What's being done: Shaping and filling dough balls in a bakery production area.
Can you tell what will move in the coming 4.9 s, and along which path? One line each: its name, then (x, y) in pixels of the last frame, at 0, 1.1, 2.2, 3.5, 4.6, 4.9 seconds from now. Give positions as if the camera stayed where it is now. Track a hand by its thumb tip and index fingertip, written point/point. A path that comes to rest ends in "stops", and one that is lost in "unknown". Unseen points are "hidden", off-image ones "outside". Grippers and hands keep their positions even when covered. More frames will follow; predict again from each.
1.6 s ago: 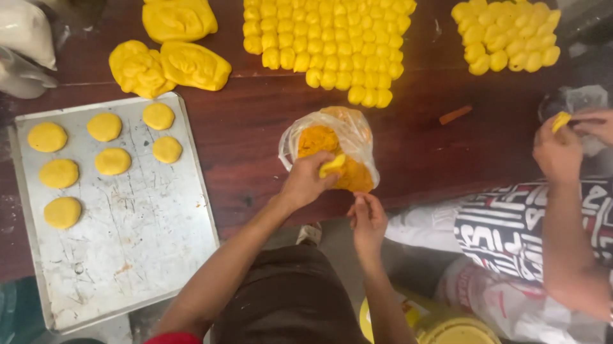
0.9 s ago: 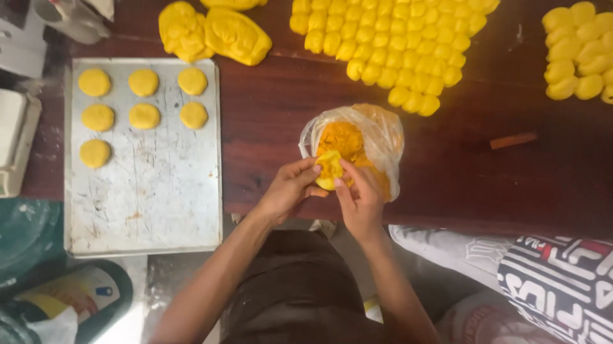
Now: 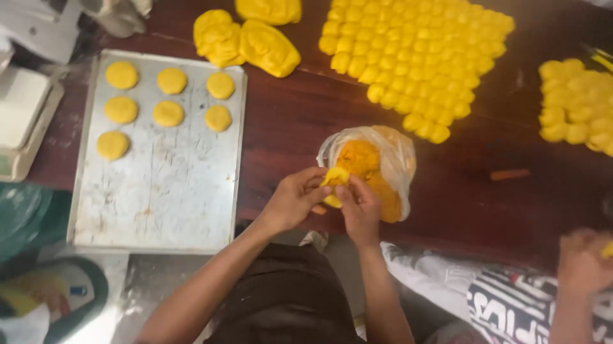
yellow dough ball: (334, 183) (305, 197) (281, 180) (287, 185) (283, 209) (198, 197)
left hand: (329, 189)/(334, 177) (287, 215)/(292, 183) (267, 182)/(273, 173) (273, 186)/(280, 177) (278, 210)/(275, 200) (169, 218)/(170, 197)
right hand: (340, 190)/(338, 179) (323, 204)/(318, 186) (280, 188)/(283, 173) (290, 183)/(293, 180) (291, 206)/(291, 188) (198, 201)/(192, 185)

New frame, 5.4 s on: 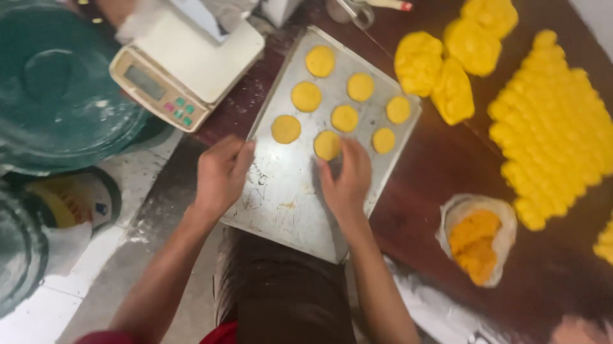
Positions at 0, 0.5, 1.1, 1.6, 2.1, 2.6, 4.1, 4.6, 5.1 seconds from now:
yellow dough ball: (328, 145) (335, 152) (346, 156) stops
yellow dough ball: (523, 206) (523, 206) (523, 206) (523, 206) (510, 219) (492, 261) (482, 255) (474, 268) (436, 253)
left hand: (253, 146)/(250, 151) (300, 148)/(309, 128) (347, 173)/(360, 156) (360, 175)/(369, 160) (518, 224)/(526, 218) (503, 263)/(500, 255) (481, 269)/(491, 259) (479, 262)/(479, 264) (449, 258)/(444, 250)
right hand: (322, 159)/(337, 143) (323, 155)/(344, 135) (425, 247)/(437, 241) (514, 310)/(518, 306) (494, 320)/(493, 316) (497, 314)/(500, 300) (500, 326)/(497, 314) (484, 297)/(474, 284) (449, 265)/(451, 253)

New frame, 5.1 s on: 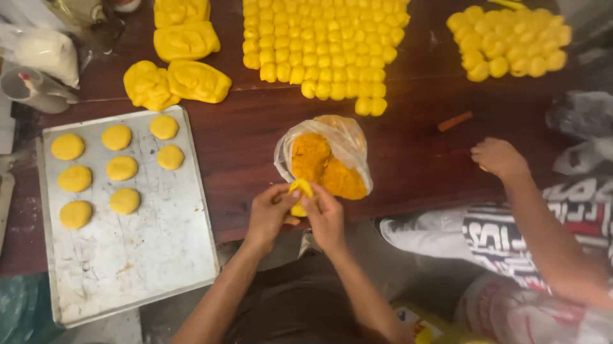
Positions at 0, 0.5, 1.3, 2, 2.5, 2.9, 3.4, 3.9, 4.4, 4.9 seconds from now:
yellow dough ball: (300, 196) (281, 214) (279, 230) (268, 194) (272, 201) (265, 200) (260, 197) (230, 192) (190, 186) (172, 168)
left hand: (298, 193)/(300, 188) (276, 212)/(278, 203) (275, 228)/(277, 220) (262, 204)/(262, 186) (265, 213)/(268, 196) (264, 208)/(267, 198) (261, 207)/(259, 195) (220, 240)/(223, 229) (142, 204)/(128, 184) (150, 188)/(144, 171)
right hand: (308, 197)/(311, 185) (289, 211)/(284, 197) (290, 230)/(286, 213) (283, 204)/(282, 190) (283, 207)/(284, 198) (270, 206)/(270, 199) (274, 198)/(275, 194) (236, 189)/(246, 154) (199, 193)/(203, 183) (180, 178)/(175, 159)

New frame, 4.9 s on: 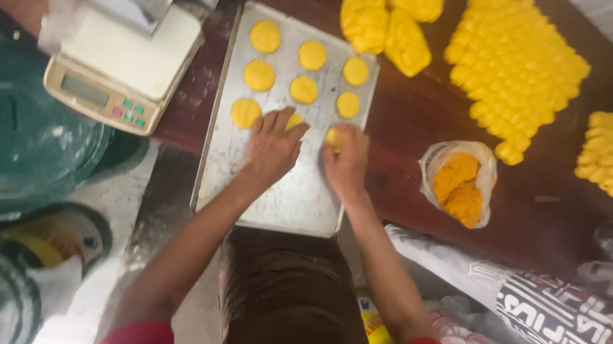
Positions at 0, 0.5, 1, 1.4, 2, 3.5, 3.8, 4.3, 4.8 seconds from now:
yellow dough ball: (335, 140) (330, 151) stops
yellow dough ball: (514, 157) (514, 157) (514, 157) (514, 157) (514, 157) (514, 157) (514, 157) (514, 157) (490, 173)
left hand: (297, 145)/(306, 127) (346, 138)/(356, 112) (374, 166)/(370, 133) (305, 162)/(288, 128) (288, 150)/(267, 116) (289, 84)/(274, 43) (321, 90)/(308, 49) (459, 223)/(471, 202) (445, 224)/(446, 197)
right hand: (326, 148)/(337, 129) (348, 190)/(365, 167) (390, 218)/(408, 194) (317, 138)/(333, 107) (341, 122)/(348, 96) (277, 129)/(297, 93) (336, 171)/(352, 143) (494, 262)/(499, 253) (497, 179)/(504, 183)

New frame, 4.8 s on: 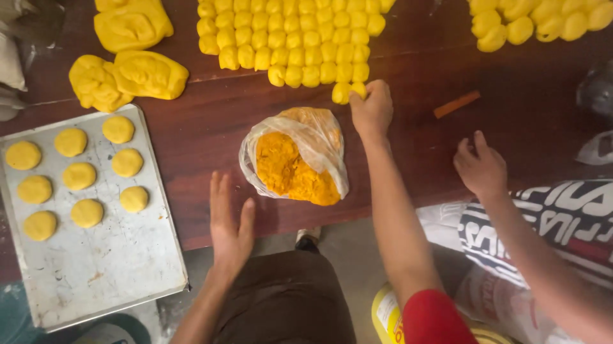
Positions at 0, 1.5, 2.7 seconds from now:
yellow dough ball: (358, 92) (315, 158) (292, 172)
left hand: (249, 205)/(225, 177) (325, 181)/(310, 161) (267, 173)/(282, 168)
right hand: (355, 96)/(366, 95) (353, 210)/(350, 200) (300, 184)/(303, 170)

